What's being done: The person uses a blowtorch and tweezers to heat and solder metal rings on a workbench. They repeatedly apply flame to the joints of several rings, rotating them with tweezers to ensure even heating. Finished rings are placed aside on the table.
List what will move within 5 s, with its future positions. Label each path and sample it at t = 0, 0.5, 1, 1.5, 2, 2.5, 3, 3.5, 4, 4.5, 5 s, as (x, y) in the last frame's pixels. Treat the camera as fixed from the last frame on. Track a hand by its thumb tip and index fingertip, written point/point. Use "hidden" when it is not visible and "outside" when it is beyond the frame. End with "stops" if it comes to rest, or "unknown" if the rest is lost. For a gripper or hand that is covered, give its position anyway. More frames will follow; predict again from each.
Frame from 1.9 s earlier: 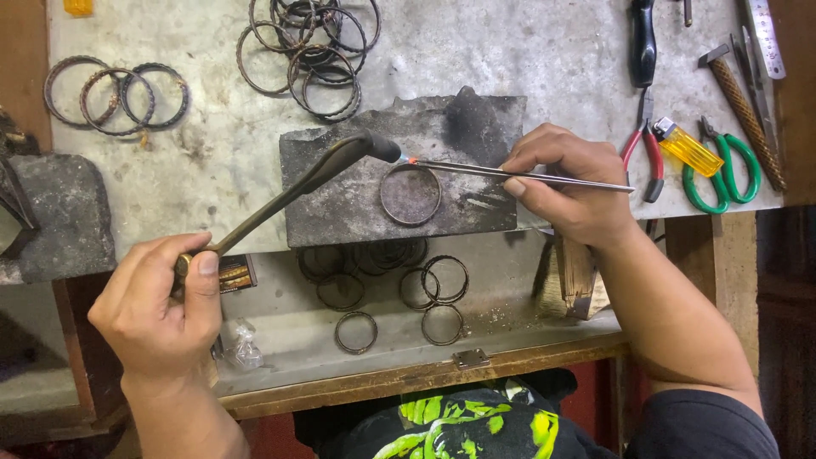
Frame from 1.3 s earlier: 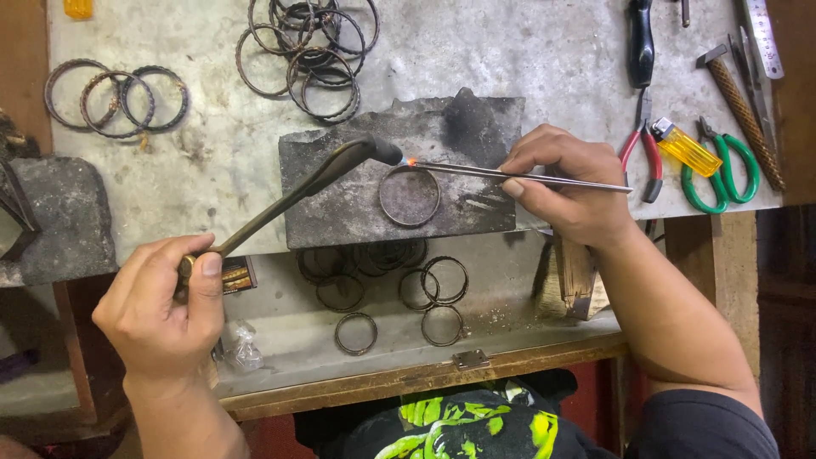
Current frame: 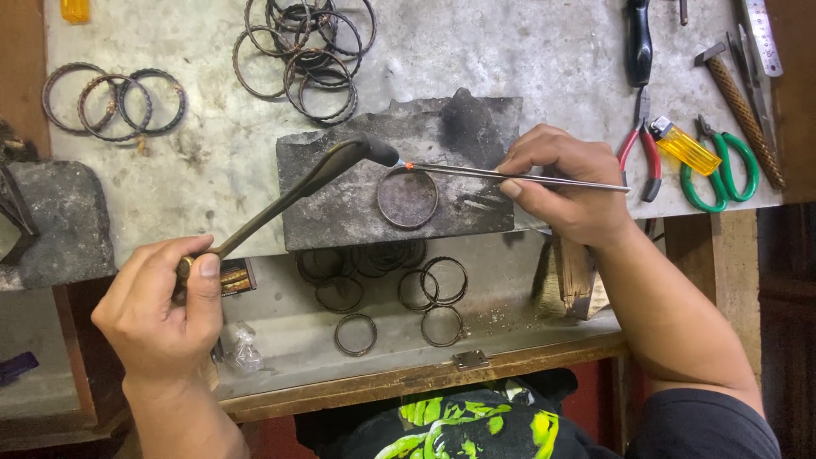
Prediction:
gas blowtorch: (278, 207) (255, 189) (246, 191) (283, 219) (291, 216) (308, 229) (291, 223) (296, 225) (296, 225) (280, 226) (282, 228)
long metal tweezers: (520, 177) (525, 179) (542, 233) (526, 205) (519, 205) (523, 205) (534, 159) (527, 161) (523, 169) (525, 208) (524, 206)
dark metal ring: (407, 198) (407, 198) (430, 167) (428, 169) (424, 166) (424, 166) (423, 165) (424, 166) (431, 170) stops
left hand: (206, 255)/(204, 243) (184, 251)/(183, 241) (167, 257)/(169, 244) (191, 265)/(194, 252) (205, 259)/(205, 249) (229, 262)/(226, 253) (209, 263)/(207, 256) (218, 262)/(216, 255) (221, 264)/(218, 257) (189, 268)/(196, 256) (195, 271)/(200, 257)
right hand: (503, 185)/(505, 174) (507, 185)/(510, 170) (521, 229)/(530, 216) (512, 213)/(515, 199) (506, 211)/(507, 199) (504, 209)/(506, 199) (514, 167)/(510, 156) (510, 167)/(505, 157) (514, 175)/(506, 164) (510, 215)/(515, 198) (510, 212)/(516, 200)

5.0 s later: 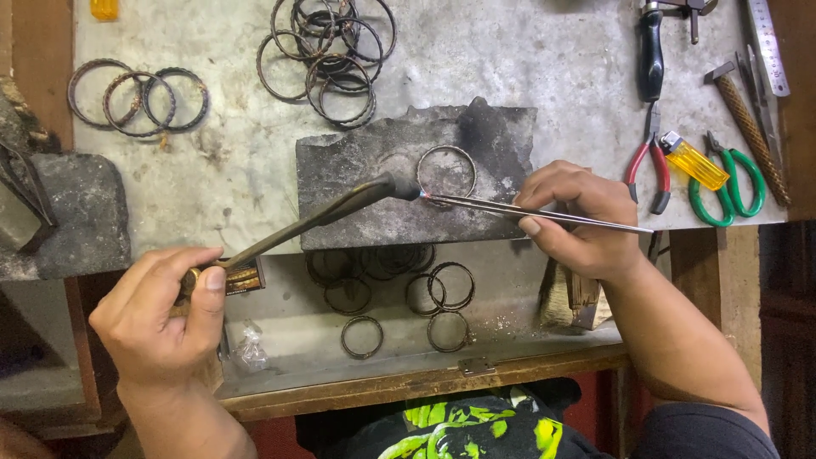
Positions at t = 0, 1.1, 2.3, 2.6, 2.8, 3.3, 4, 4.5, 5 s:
gas blowtorch: (298, 227) (304, 227) (304, 226) (304, 227) (304, 226) (297, 215) (234, 183) (155, 159) (139, 160)
long metal tweezers: (538, 213) (541, 214) (540, 214) (539, 213) (539, 214) (539, 213) (546, 211) (580, 214) (467, 85)
dark metal ring: (446, 175) (446, 175) (446, 175) (446, 175) (446, 175) (446, 175) (444, 175) (437, 230) (451, 284)
left hand: (214, 267)/(217, 253) (217, 262)/(221, 252) (222, 259)/(225, 251) (224, 263)/(228, 252) (223, 261)/(226, 251) (217, 258)/(221, 248) (164, 254)/(173, 241) (114, 256)/(125, 240) (96, 257)/(113, 243)
right hand: (524, 218)/(530, 207) (522, 217)/(526, 208) (521, 216)/(525, 210) (522, 217)/(526, 208) (521, 218)/(525, 209) (522, 217)/(526, 211) (531, 216)/(533, 204) (564, 225)/(560, 215) (444, 92)/(448, 83)

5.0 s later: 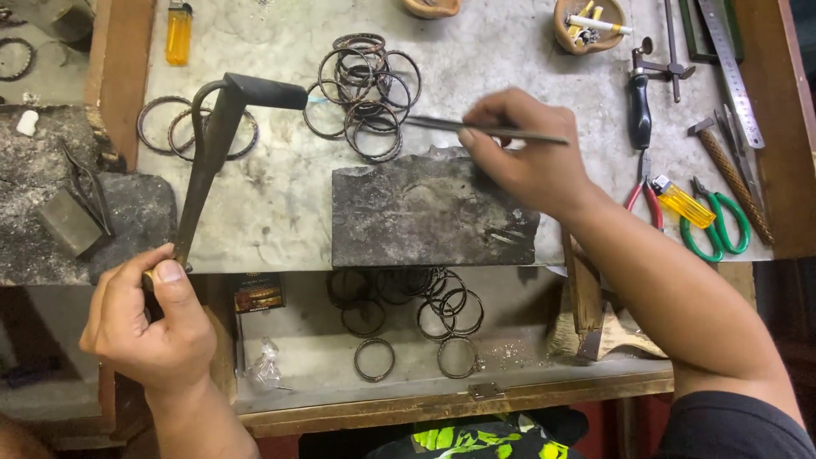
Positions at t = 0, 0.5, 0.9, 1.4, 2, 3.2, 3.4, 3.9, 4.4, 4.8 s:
gas blowtorch: (201, 181) (238, 191) (299, 216) (317, 228) (339, 239) (293, 213) (296, 218) (334, 242) (341, 239) (342, 239)
long metal tweezers: (485, 129) (564, 109) (544, 213) (575, 233) (566, 237) (566, 235) (566, 235) (558, 235) stops
dark metal ring: (372, 130) (443, 177) (460, 199) stops
left hand: (159, 262)/(168, 252) (179, 260)/(187, 251) (227, 262)/(229, 255) (245, 265)/(245, 257) (269, 270)/(271, 260) (232, 267)/(234, 255) (226, 267)/(230, 255) (263, 271)/(264, 263) (270, 274)/(269, 262) (272, 270)/(271, 262)
right hand: (465, 134)/(468, 127) (509, 117)/(515, 107) (523, 225)/(506, 220) (541, 232)/(542, 213) (540, 242)/(540, 229) (543, 241)/(545, 229) (544, 238)/(550, 228) (544, 240)/(541, 228) stops

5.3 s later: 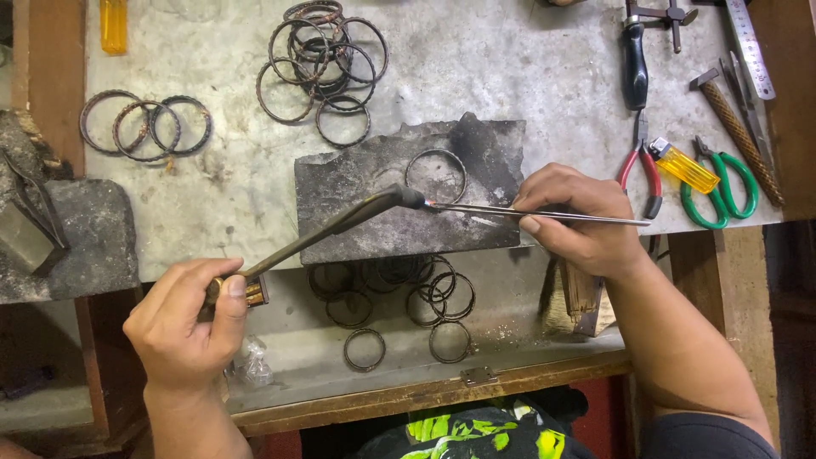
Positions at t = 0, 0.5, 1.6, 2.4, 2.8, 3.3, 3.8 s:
gas blowtorch: (314, 237) (313, 237) (315, 235) (311, 234) (291, 221) (255, 212) (236, 192)
long metal tweezers: (539, 214) (539, 215) (541, 214) (539, 215) (553, 212) (563, 202) (567, 195)
left hand: (234, 275)/(235, 266) (237, 275)/(237, 266) (236, 275)/(238, 263) (231, 272)/(234, 263) (218, 271)/(224, 261) (195, 265)/(201, 258) (174, 263)/(185, 256)
right hand: (522, 220)/(519, 210) (521, 220)/(521, 210) (523, 220)/(519, 210) (521, 223)/(520, 211) (532, 220)/(527, 208) (542, 209)/(538, 195) (547, 204)/(542, 195)

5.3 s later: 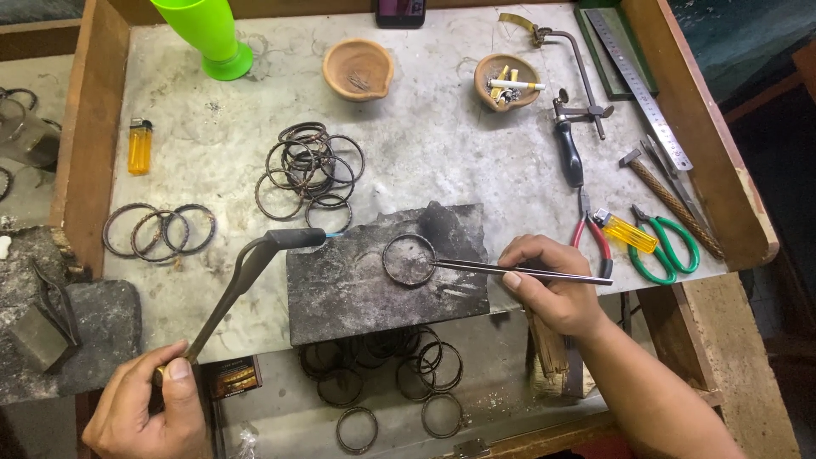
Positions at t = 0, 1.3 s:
gas blowtorch: (233, 292) (257, 303)
long metal tweezers: (523, 272) (496, 368)
dark metal ring: (409, 260) (413, 289)
left hand: (173, 354)/(184, 346) (196, 362)/(200, 347)
right hand: (507, 276)/(503, 268) (476, 367)/(478, 359)

